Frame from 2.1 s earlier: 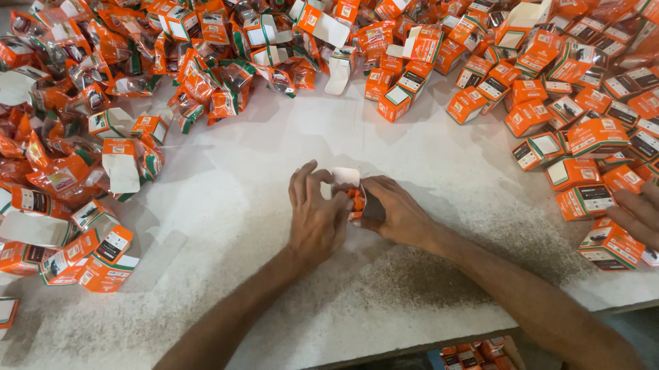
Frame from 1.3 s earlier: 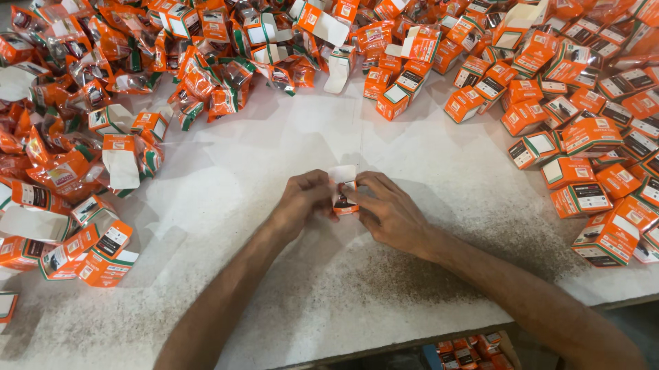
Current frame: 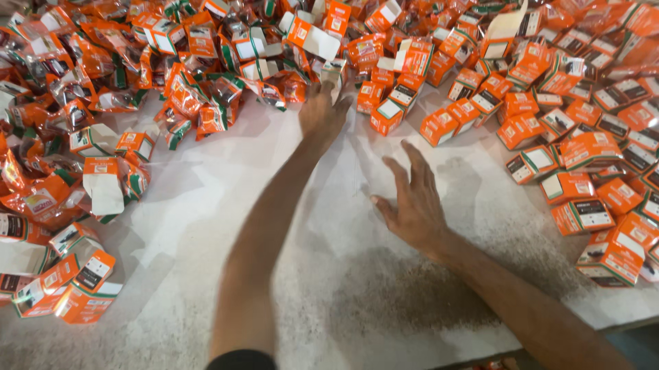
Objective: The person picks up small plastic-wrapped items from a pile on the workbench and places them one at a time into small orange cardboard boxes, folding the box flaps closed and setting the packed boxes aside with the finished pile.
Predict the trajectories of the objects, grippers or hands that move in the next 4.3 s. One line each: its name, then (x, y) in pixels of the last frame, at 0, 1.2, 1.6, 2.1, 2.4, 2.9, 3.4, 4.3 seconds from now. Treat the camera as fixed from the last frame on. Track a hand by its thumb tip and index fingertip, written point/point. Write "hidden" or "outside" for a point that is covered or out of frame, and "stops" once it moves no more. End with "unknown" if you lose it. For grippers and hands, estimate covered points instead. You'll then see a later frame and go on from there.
small orange cardboard box: (333, 78) (354, 206) (360, 216) (354, 213) (346, 215) (345, 216) (351, 219) (354, 222)
orange plastic-wrapped item: (268, 92) (311, 197) (351, 224) (355, 215) (349, 219) hidden hidden hidden
left hand: (351, 98)/(334, 81) (301, 204)/(305, 184) (347, 233)/(345, 215) (350, 210)/(341, 196) (344, 206)/(340, 208) (338, 209)/(339, 211) (348, 234)/(351, 217) (341, 243)/(348, 233)
right hand: (375, 196)/(389, 156) (358, 233)/(360, 198) (357, 242)/(357, 212) (353, 247)/(354, 209) (352, 244)/(361, 200) (358, 240)/(354, 206) (356, 238)/(368, 206) (352, 243)/(350, 201)

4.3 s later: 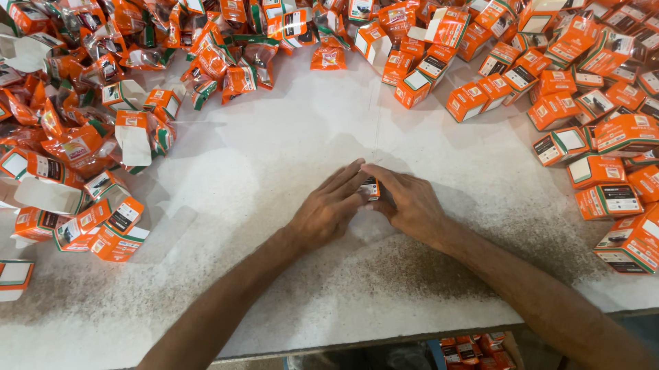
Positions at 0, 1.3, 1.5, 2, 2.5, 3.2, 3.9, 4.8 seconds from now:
small orange cardboard box: (369, 189) (448, 110) stops
small orange cardboard box: hidden (291, 110) (289, 110) (389, 151) (373, 177) (368, 191) (361, 186) (369, 195)
small orange cardboard box: hidden (244, 49) (383, 101) stops
orange plastic-wrapped item: hidden hidden hidden (281, 67) (308, 90) (361, 184) (358, 187) hidden
small orange cardboard box: (163, 104) (241, 100) (243, 113) stops
small orange cardboard box: (120, 232) (287, 161) stops
small orange cardboard box: (82, 226) (268, 128) (269, 139) stops
left hand: (356, 206)/(363, 197) (237, 68)/(213, 56) (299, 182)/(281, 146) (315, 90)/(322, 79) (307, 105)/(309, 70) (361, 185)/(355, 161) (344, 179)/(350, 186) (364, 215)/(365, 198)
right hand: (366, 207)/(368, 165) (380, 171)/(400, 123) (371, 189)/(381, 143) (379, 181)/(401, 129) (373, 202)/(376, 165) (366, 213)/(369, 174) (378, 210)/(366, 174) (374, 208)/(374, 178)

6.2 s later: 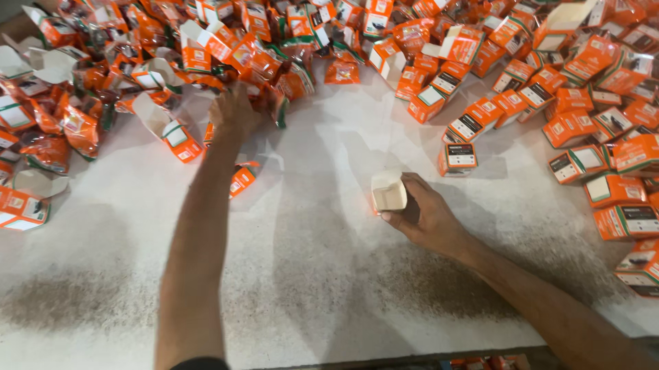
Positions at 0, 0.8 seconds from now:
orange plastic-wrapped item: (263, 103) (374, 203)
left hand: (274, 96)/(246, 81) (385, 219)/(382, 200)
right hand: (384, 215)/(390, 184) (381, 228)/(382, 190)

